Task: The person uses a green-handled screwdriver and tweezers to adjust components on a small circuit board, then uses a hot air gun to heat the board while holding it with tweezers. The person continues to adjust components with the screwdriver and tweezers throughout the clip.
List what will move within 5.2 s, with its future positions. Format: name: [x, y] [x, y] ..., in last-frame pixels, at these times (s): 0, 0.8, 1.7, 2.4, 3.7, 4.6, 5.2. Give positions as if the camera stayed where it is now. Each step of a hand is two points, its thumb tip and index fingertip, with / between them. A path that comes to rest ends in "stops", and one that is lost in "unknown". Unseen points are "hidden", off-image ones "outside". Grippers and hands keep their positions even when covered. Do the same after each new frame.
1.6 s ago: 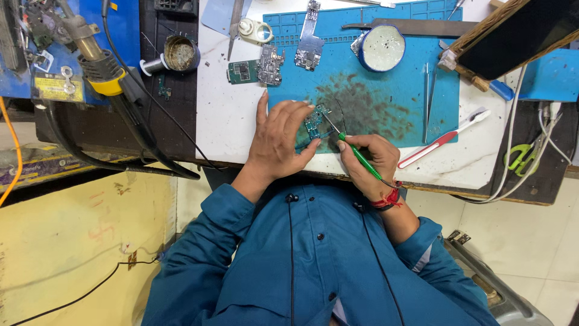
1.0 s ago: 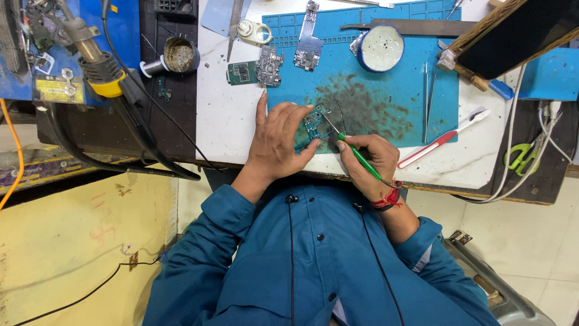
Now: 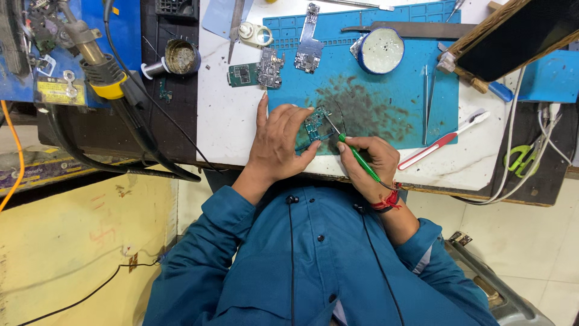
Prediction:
green-handled screwdriver: [352, 149] [351, 149] [352, 150] [352, 151] [536, 66] [562, 65] [564, 74]
right hand: [342, 144]/[348, 140] [343, 146]/[347, 140] [343, 145]/[347, 141] [344, 146]/[348, 141] [480, 45]/[574, 52] [474, 79]/outside [491, 75]/outside

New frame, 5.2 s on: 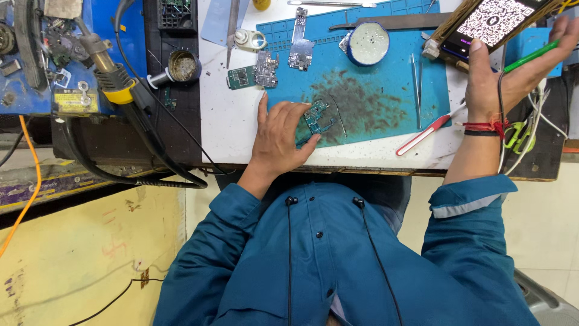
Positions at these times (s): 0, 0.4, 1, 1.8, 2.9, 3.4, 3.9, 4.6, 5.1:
green-handled screwdriver: [545, 50] [536, 58] [530, 56] [531, 61] [535, 56] [455, 105] [361, 152] stops
teal circuit board with thin arm: [318, 118] [317, 117] [317, 117] [319, 117] [329, 123] stops
left hand: [317, 137]/[308, 105] [317, 137]/[308, 104] [317, 137]/[308, 104] [318, 137]/[309, 105] [324, 141]/[320, 111] [323, 140]/[320, 110] [323, 140]/[320, 108] [322, 141]/[319, 111] [321, 142]/[320, 114]
right hand: [476, 59]/[566, 30] [470, 68]/[558, 41] [457, 67]/[549, 38] [466, 67]/[552, 43] [488, 46]/[567, 33] [440, 108]/[480, 79] [354, 144]/[361, 140] stops

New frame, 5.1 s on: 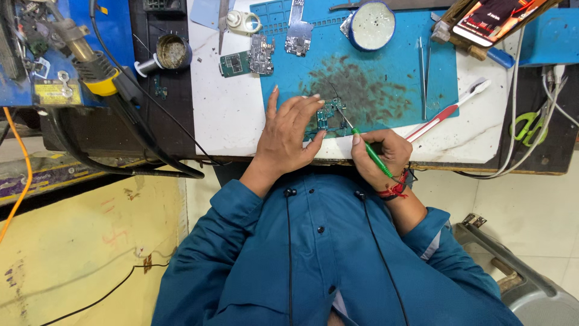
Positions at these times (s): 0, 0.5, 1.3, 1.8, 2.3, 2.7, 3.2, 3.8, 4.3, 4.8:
green-handled screwdriver: [364, 145] [376, 194] [364, 184] [375, 171] [366, 143] [357, 151] [351, 151] stops
left hand: [322, 134]/[320, 103] [271, 208]/[292, 191] [314, 201]/[321, 174] [316, 194]/[323, 177] [295, 180]/[300, 167] [300, 180]/[311, 155] [310, 141]/[312, 130] [312, 142]/[314, 132] [311, 141]/[312, 133] [299, 141]/[290, 127]
right hand: [357, 135]/[363, 135] [374, 201]/[365, 192] [339, 182]/[350, 179] [354, 171]/[364, 159] [361, 140]/[362, 128] [348, 142]/[355, 139] [342, 144]/[350, 143] stops

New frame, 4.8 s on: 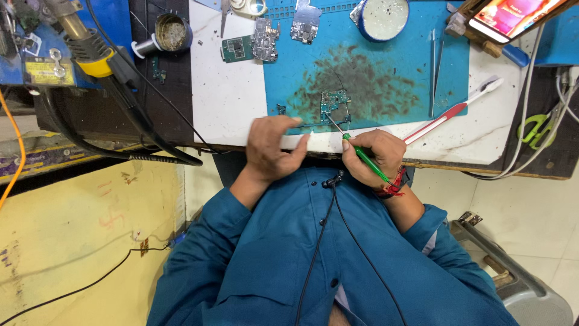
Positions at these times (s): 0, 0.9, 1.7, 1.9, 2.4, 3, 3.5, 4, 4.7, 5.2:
green-handled screwdriver: [356, 149] [351, 111] [378, 128] [375, 136] [381, 141] [396, 141] [377, 143] [367, 137] [361, 141] [361, 141]
teal circuit board with thin arm: [334, 108] [329, 110] [348, 128] [345, 139] [301, 119] [334, 110] [303, 91] [297, 90] stops
left hand: [306, 134]/[297, 120] [281, 105]/[272, 109] [288, 128]/[275, 99] [307, 127]/[307, 123] [309, 76]/[307, 80] [331, 123]/[334, 104] [314, 118]/[322, 107] [326, 119]/[324, 110] [326, 123]/[331, 113] [326, 123]/[331, 112]
right hand: [346, 142]/[354, 141] [325, 130]/[338, 97] [362, 119]/[367, 114] [356, 129]/[361, 125] [362, 138]/[363, 127] [390, 141]/[403, 124] [371, 134]/[379, 126] [358, 125]/[367, 124] [351, 131]/[359, 130] [351, 131]/[359, 130]

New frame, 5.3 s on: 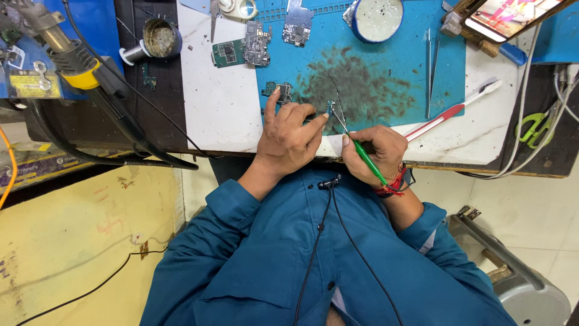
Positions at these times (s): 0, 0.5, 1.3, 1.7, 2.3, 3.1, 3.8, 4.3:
teal circuit board with thin arm: [286, 95] [285, 95] [284, 95] [284, 95] [284, 92] [295, 72] stops
left hand: [320, 128]/[326, 117] [319, 129]/[325, 117] [320, 128]/[326, 117] [320, 129]/[325, 117] [327, 122]/[321, 103] [319, 127]/[321, 115] stops

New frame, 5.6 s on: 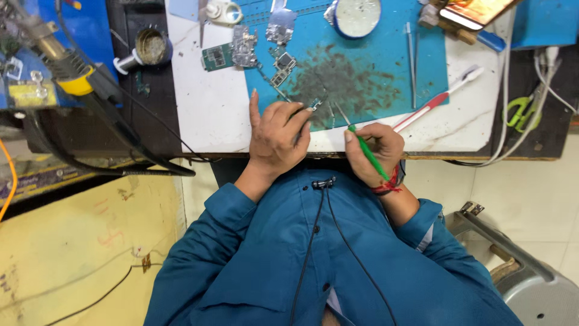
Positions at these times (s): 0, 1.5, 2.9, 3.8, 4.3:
teal circuit board with thin arm: [283, 72] [281, 91] [287, 89] stops
black and yellow hot air gun: [77, 82] [77, 82] [323, 118] [226, 141] [252, 116]
metal tweezers: [413, 65] [413, 65] [307, 147] [380, 139] [372, 126]
left hand: [308, 126]/[310, 112] [298, 129]/[296, 119] [290, 172]/[276, 150] [187, 152]/[179, 148] [217, 94]/[222, 106]
right hand: [353, 132]/[362, 130] outside [307, 150]/[294, 135] [381, 136]/[362, 106] [354, 122]/[359, 109]

